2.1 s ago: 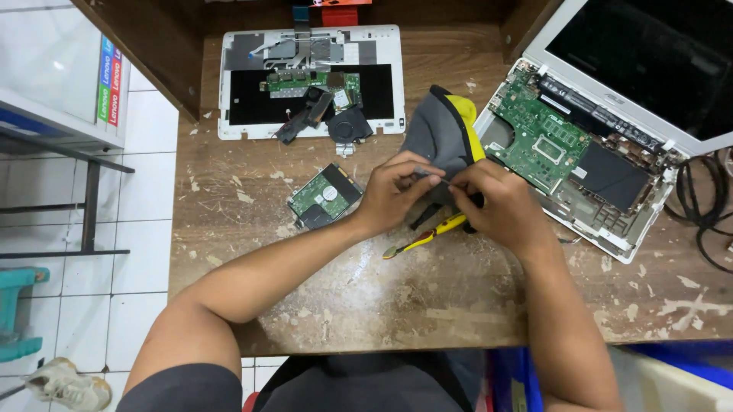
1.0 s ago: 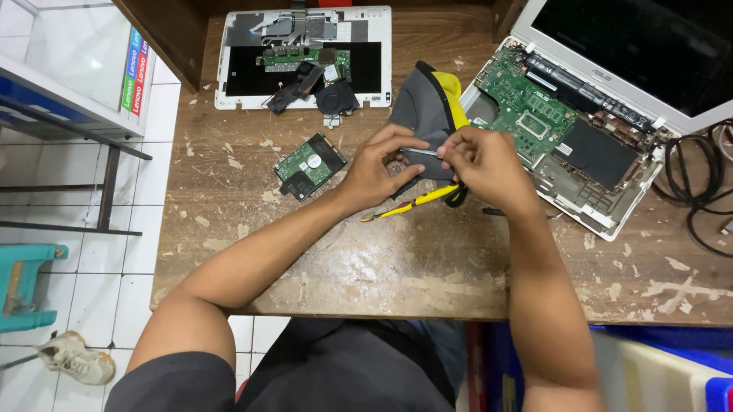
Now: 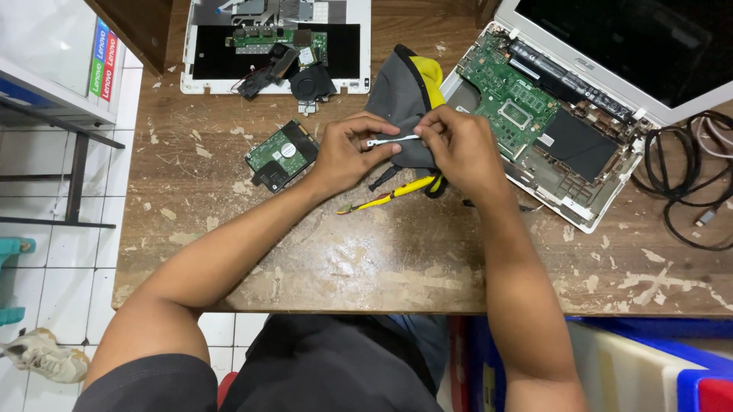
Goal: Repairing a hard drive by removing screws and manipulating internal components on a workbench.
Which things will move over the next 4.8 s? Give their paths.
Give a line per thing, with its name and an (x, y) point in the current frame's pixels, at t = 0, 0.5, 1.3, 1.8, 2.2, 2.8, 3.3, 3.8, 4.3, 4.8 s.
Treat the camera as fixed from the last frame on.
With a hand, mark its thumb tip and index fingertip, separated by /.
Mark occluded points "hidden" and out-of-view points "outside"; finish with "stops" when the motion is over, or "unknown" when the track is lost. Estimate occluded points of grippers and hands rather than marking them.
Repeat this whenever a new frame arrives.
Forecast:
thin silver metal bracket: (400, 140) (398, 139) (395, 136) (393, 135) (416, 124) (423, 122) (401, 129) (403, 131) (406, 131) (399, 132)
left hand: (401, 150)/(399, 128) (401, 147)/(399, 126) (398, 143)/(395, 123) (397, 143)/(396, 121) (395, 139)/(394, 115) (385, 127)/(390, 108) (375, 153)/(382, 119) (379, 145)/(390, 129) (390, 137)/(398, 125) (395, 138)/(392, 125)
right hand: (421, 132)/(421, 130) (420, 130)/(416, 129) (408, 135)/(409, 132) (407, 136)/(408, 133) (430, 121)/(431, 119) (435, 125)/(438, 127) (415, 130)/(414, 130) (419, 128)/(417, 126) (421, 127)/(418, 127) (412, 132)/(413, 129)

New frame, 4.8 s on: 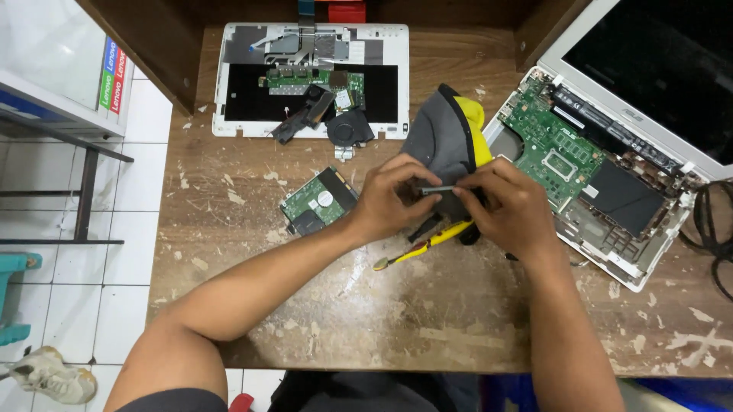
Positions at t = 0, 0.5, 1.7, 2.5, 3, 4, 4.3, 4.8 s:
thin silver metal bracket: (447, 189) (440, 184) (431, 186) (434, 187) (449, 185) (431, 187) (435, 188) (438, 188)
right hand: (459, 188)/(461, 185) (453, 184)/(456, 186) (447, 186)/(446, 190) (454, 185)/(452, 189) (468, 183)/(468, 185) (448, 186)/(450, 189) (452, 186)/(460, 182) (459, 185)/(465, 186)

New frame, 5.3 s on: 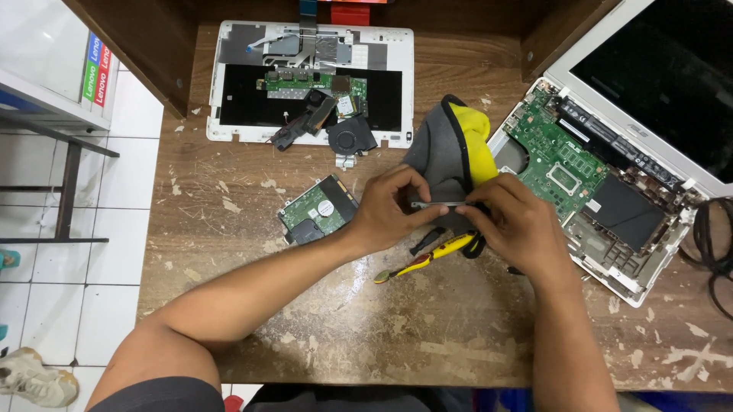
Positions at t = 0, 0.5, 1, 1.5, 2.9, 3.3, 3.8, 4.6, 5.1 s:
thin silver metal bracket: (443, 204) (443, 200) (444, 206) hidden (454, 200) (436, 204) (436, 207) (447, 201) (460, 200)
left hand: (444, 206)/(427, 201) (442, 204)/(441, 193) stops
right hand: (462, 208)/(469, 204) (461, 201)/(467, 199) (456, 215)/(464, 213) (436, 209)/(430, 202) (464, 197)/(473, 185) (450, 199)/(450, 199) (455, 198)/(459, 201) (461, 198)/(469, 201) (474, 197)/(481, 195)

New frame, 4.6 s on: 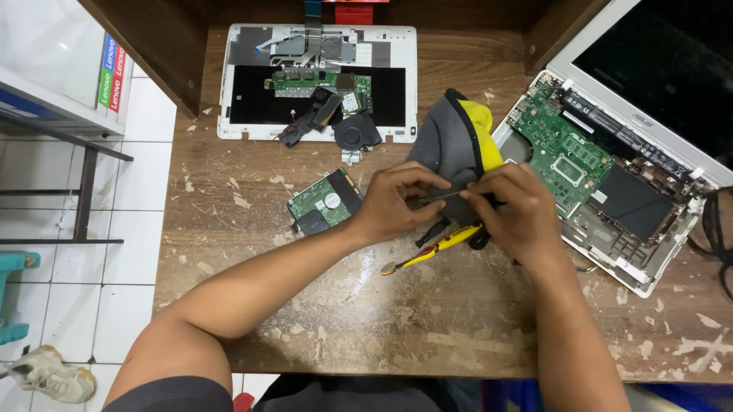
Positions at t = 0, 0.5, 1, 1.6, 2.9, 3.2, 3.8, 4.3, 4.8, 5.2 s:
right hand: (465, 190)/(473, 193) (478, 188)/(485, 187) (480, 189)/(487, 186) (472, 190)/(479, 187) (465, 197)/(472, 188) (458, 196)/(464, 193) (468, 193)/(474, 188) (458, 195)/(467, 194) stops

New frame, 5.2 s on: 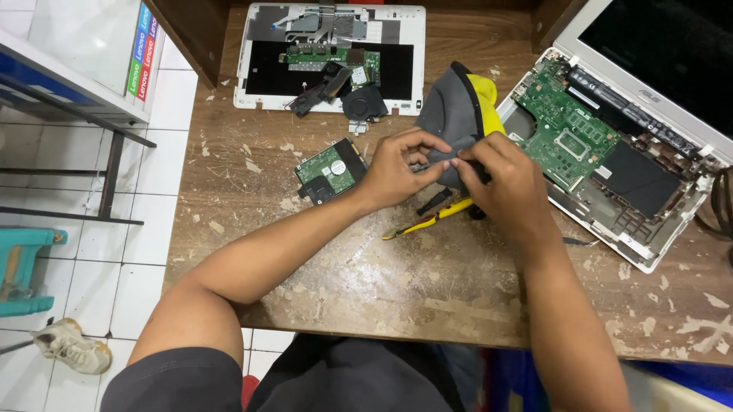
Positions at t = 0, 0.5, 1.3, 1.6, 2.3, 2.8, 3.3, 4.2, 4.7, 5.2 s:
right hand: (456, 161)/(462, 160) (469, 157)/(478, 157) (470, 156)/(477, 157) (458, 160)/(467, 162) (458, 159)/(466, 160) (470, 156)/(476, 154) (470, 155)/(477, 156) (471, 158)/(473, 156) (463, 159)/(462, 159) (462, 163)/(460, 162)

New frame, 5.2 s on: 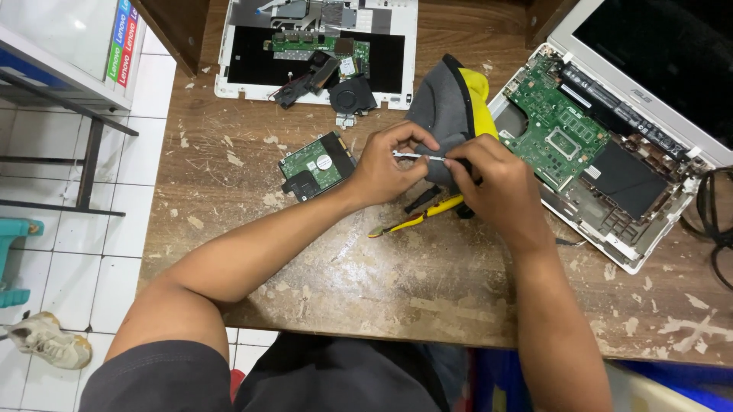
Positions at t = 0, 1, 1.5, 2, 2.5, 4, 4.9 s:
thin silver metal bracket: (426, 157) (441, 157) (435, 156) (438, 155) (444, 154) (439, 156) (428, 157)
right hand: (450, 161)/(448, 159) (459, 157)/(463, 156) (458, 157)/(458, 156) (461, 157)/(465, 159) (457, 154)/(467, 156) (452, 159)/(457, 165) (444, 159)/(443, 164)

